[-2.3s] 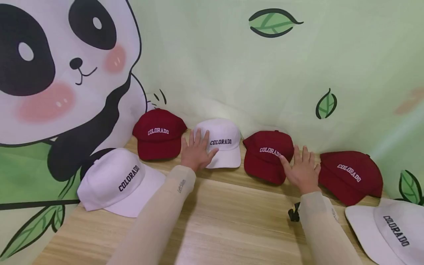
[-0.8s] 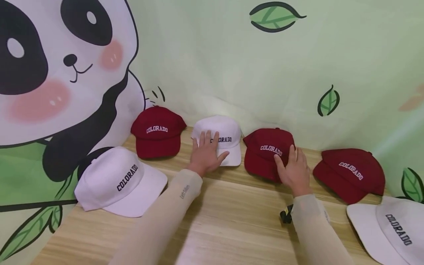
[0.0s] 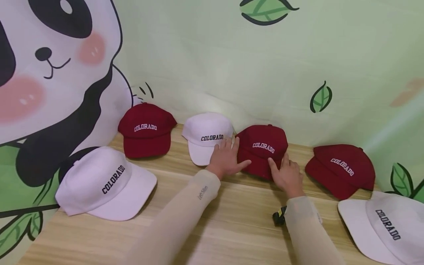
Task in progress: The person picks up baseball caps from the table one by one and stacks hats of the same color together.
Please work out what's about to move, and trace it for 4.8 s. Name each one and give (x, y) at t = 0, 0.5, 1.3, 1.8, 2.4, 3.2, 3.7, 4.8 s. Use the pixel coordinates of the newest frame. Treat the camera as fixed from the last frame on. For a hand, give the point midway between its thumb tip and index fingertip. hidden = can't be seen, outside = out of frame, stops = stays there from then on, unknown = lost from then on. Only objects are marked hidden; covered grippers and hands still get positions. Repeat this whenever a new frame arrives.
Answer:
red Colorado baseball cap: (262, 150) (263, 150) (263, 151) (269, 147) (257, 148) (232, 176) (223, 195) (212, 210)
left hand: (239, 148) (247, 151) (245, 152) (249, 152) (236, 156) (213, 181) (203, 199) (196, 220)
right hand: (272, 153) (270, 155) (270, 158) (276, 154) (265, 156) (244, 181) (236, 199) (225, 215)

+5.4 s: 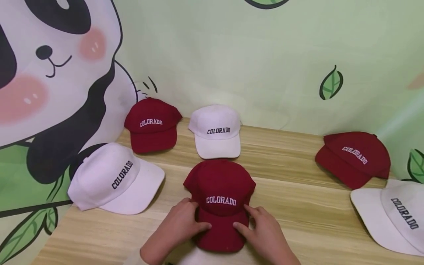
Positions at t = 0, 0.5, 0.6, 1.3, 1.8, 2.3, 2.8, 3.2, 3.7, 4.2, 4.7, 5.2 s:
red Colorado baseball cap: (353, 158) (353, 158) (353, 158) (353, 158) (353, 158) (353, 158) (354, 157) (355, 157) (354, 156) (350, 156) (352, 147) (342, 136)
left hand: (203, 212) (229, 192) (241, 187) (303, 169) (308, 160) (308, 157) (311, 155) (320, 157) (319, 160) (313, 162) (311, 157) (300, 145)
right hand: (235, 208) (272, 182) (283, 177) (336, 162) (341, 164) (340, 166) (343, 164) (346, 166) (346, 166) (351, 164) (349, 157) (341, 147)

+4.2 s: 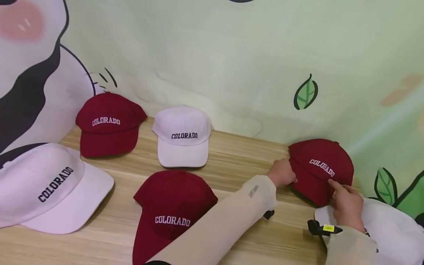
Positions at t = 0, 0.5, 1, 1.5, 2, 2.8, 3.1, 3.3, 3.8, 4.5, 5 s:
red Colorado baseball cap: (321, 170) (323, 162) (313, 152) (284, 153) (257, 160) (209, 173) (195, 179) (188, 185) (178, 204) (172, 219) (173, 224)
left hand: (284, 174) (281, 169) (270, 158) (240, 156) (214, 164) (168, 175) (157, 183) (153, 189) (147, 208) (144, 225) (145, 230)
right hand: (322, 177) (319, 171) (312, 162) (288, 163) (266, 169) (229, 180) (216, 186) (209, 189) (199, 204) (193, 220) (192, 228)

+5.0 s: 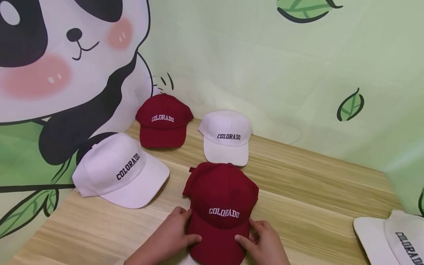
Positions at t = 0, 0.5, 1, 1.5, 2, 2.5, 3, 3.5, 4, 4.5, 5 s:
red Colorado baseball cap: (222, 213) (223, 212) (222, 212) (222, 211) (204, 207) stops
left hand: (196, 216) (196, 215) (196, 215) (190, 206) (184, 178) (177, 146) (165, 128) (161, 121) (161, 123) (156, 126) (155, 127)
right hand: (236, 220) (236, 220) (237, 220) (242, 213) (230, 183) (202, 150) (188, 128) (186, 121) (181, 125) (179, 129) (176, 135)

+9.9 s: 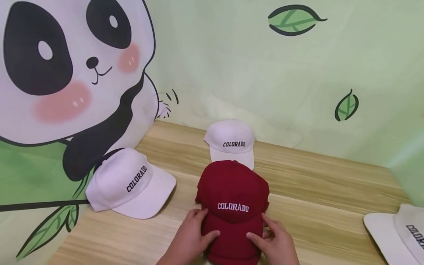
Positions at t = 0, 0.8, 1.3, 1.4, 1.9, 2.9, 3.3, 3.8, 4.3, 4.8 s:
left hand: (211, 214) (212, 222) (212, 222) (212, 222) (210, 221) (177, 201) (158, 198) (145, 199) (137, 201) (134, 201)
right hand: (248, 216) (250, 228) (250, 228) (250, 228) (251, 223) (206, 188) (183, 177) (166, 167) (161, 167) (160, 168)

